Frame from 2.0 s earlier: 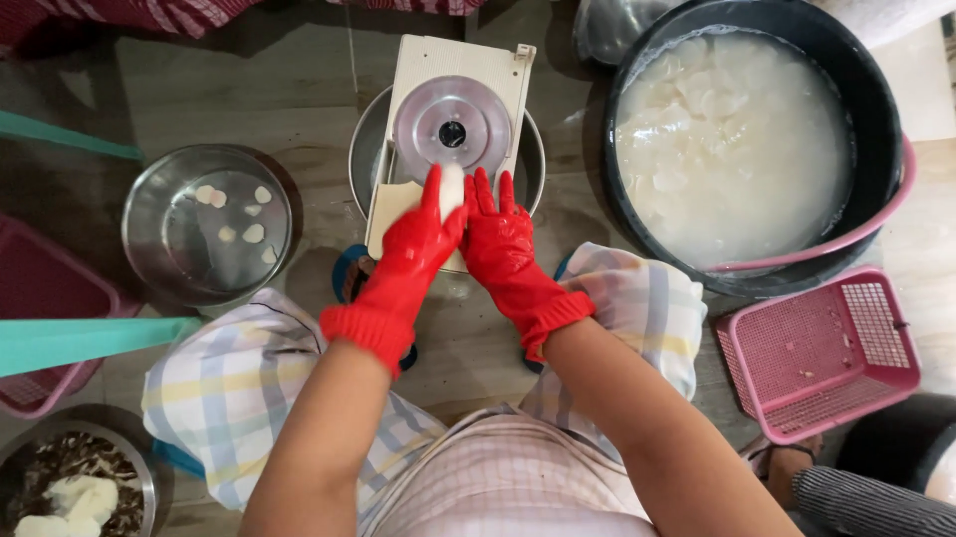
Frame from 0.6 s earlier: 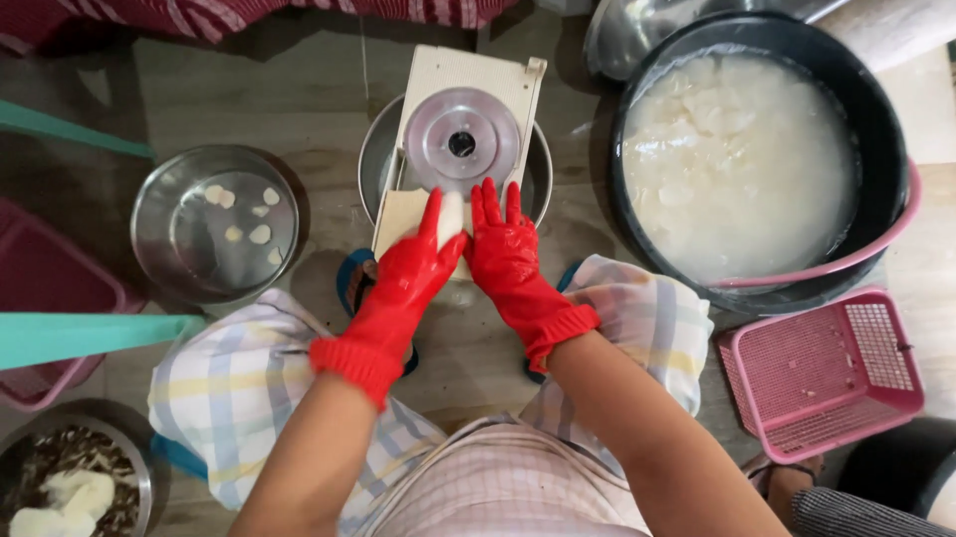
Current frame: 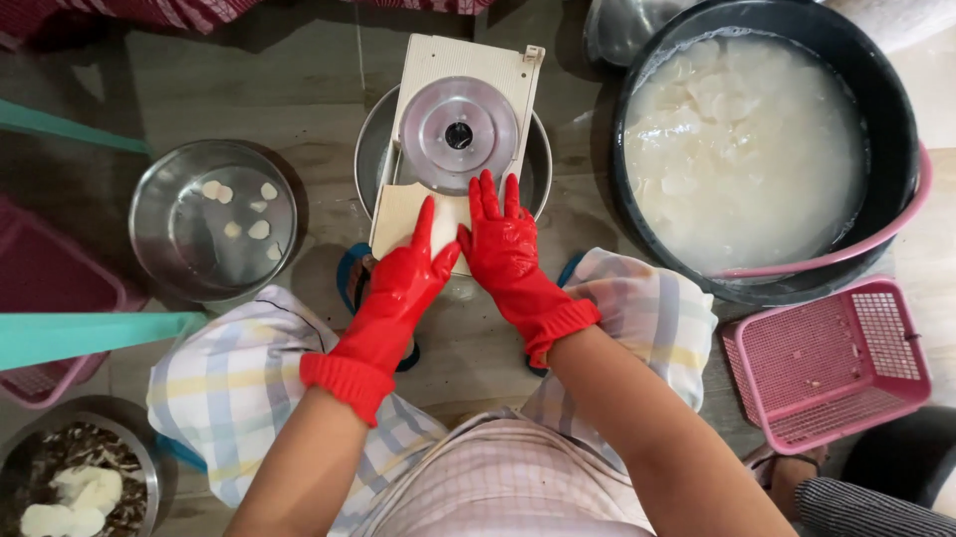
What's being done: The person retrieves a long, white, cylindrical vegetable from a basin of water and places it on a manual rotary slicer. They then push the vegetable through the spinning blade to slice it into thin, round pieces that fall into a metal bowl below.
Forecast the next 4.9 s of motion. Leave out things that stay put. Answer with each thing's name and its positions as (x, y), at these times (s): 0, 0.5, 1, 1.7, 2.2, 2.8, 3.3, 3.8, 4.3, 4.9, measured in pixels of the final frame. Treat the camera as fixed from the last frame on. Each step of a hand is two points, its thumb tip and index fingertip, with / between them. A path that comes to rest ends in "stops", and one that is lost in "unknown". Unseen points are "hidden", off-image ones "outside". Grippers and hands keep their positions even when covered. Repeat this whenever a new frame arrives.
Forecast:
peeled white root vegetable: (444, 225) (447, 213) (453, 197) (443, 219) (427, 202) (421, 218) stops
left hand: (468, 211)/(440, 166) (464, 226)/(438, 178) (471, 205)/(441, 156) (463, 226)/(437, 176) (410, 172)/(433, 180) (438, 231)/(403, 201) (434, 231)/(402, 202) (435, 231)/(400, 204) (436, 231)/(401, 205) (439, 240)/(406, 212)
right hand: (463, 227)/(473, 185) (463, 229)/(474, 185) (462, 227)/(475, 183) (461, 226)/(474, 184) (461, 228)/(474, 183) (437, 283)/(475, 219) (449, 281)/(473, 216) stops

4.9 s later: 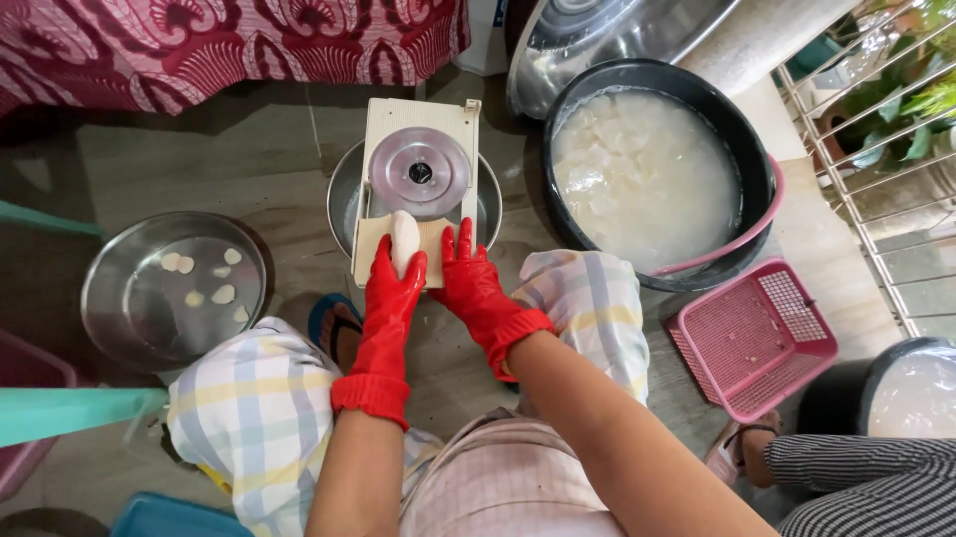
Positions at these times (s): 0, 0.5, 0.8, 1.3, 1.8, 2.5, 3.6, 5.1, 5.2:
peeled white root vegetable: (403, 242) (412, 240) (423, 237) (423, 244) (431, 200) (434, 204) (436, 213) (434, 200) (430, 229)
left hand: (422, 251)/(387, 236) (429, 251)/(396, 235) (438, 252)/(407, 224) (442, 266)/(408, 241) (444, 223)/(420, 193) (448, 224)/(423, 196) (457, 221)/(431, 208) (448, 210)/(423, 183) (449, 217)/(424, 195)
right hand: (432, 291)/(447, 232) (426, 295)/(450, 232) (447, 247)/(467, 208) (448, 193)/(482, 195) stops

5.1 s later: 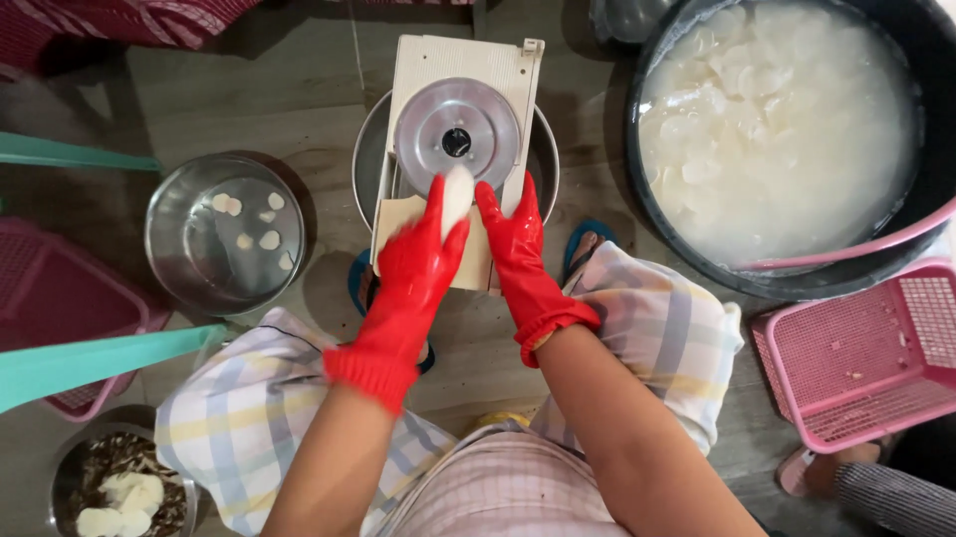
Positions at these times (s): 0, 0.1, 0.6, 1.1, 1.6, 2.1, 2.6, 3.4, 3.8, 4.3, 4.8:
peeled white root vegetable: (456, 198) (445, 241) (452, 229) (456, 214) (458, 197) (462, 190) (462, 181) (451, 231) (449, 237) (452, 226) (455, 212)
left hand: (472, 215)/(444, 174) (469, 228)/(442, 195) (480, 234)/(448, 225) (468, 231)/(442, 196) (472, 220)/(446, 182) (478, 211)/(447, 178) (476, 204)/(446, 168) (477, 221)/(448, 207) (475, 243)/(439, 227) (471, 234)/(445, 199) (469, 229)/(443, 196)

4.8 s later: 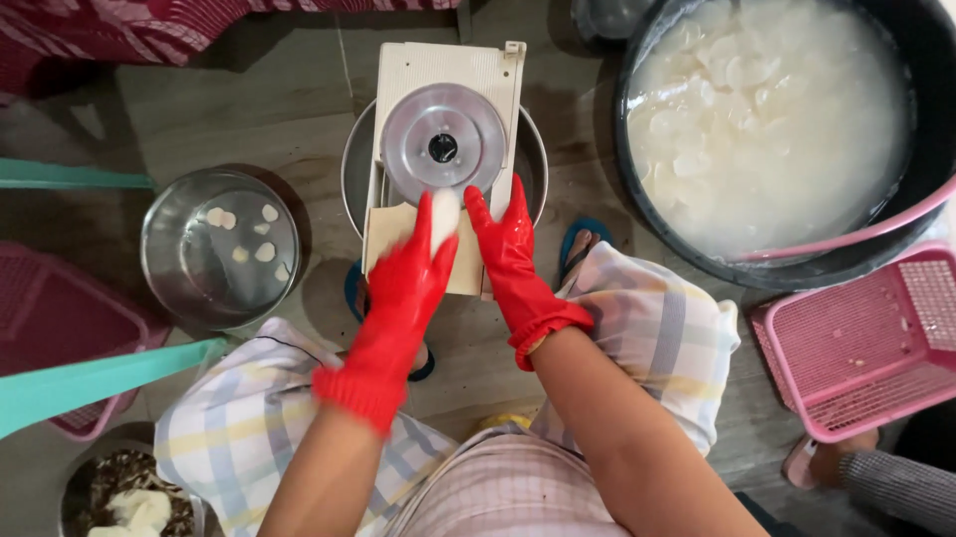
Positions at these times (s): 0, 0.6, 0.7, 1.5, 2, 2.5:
peeled white root vegetable: (444, 218) (438, 243) (440, 237) (450, 184) (449, 175) (453, 169)
left hand: (458, 235)/(432, 203) (457, 254)/(429, 225) (459, 246)/(433, 209) (462, 208)/(431, 167) (462, 202)/(431, 162) (466, 197)/(432, 152)

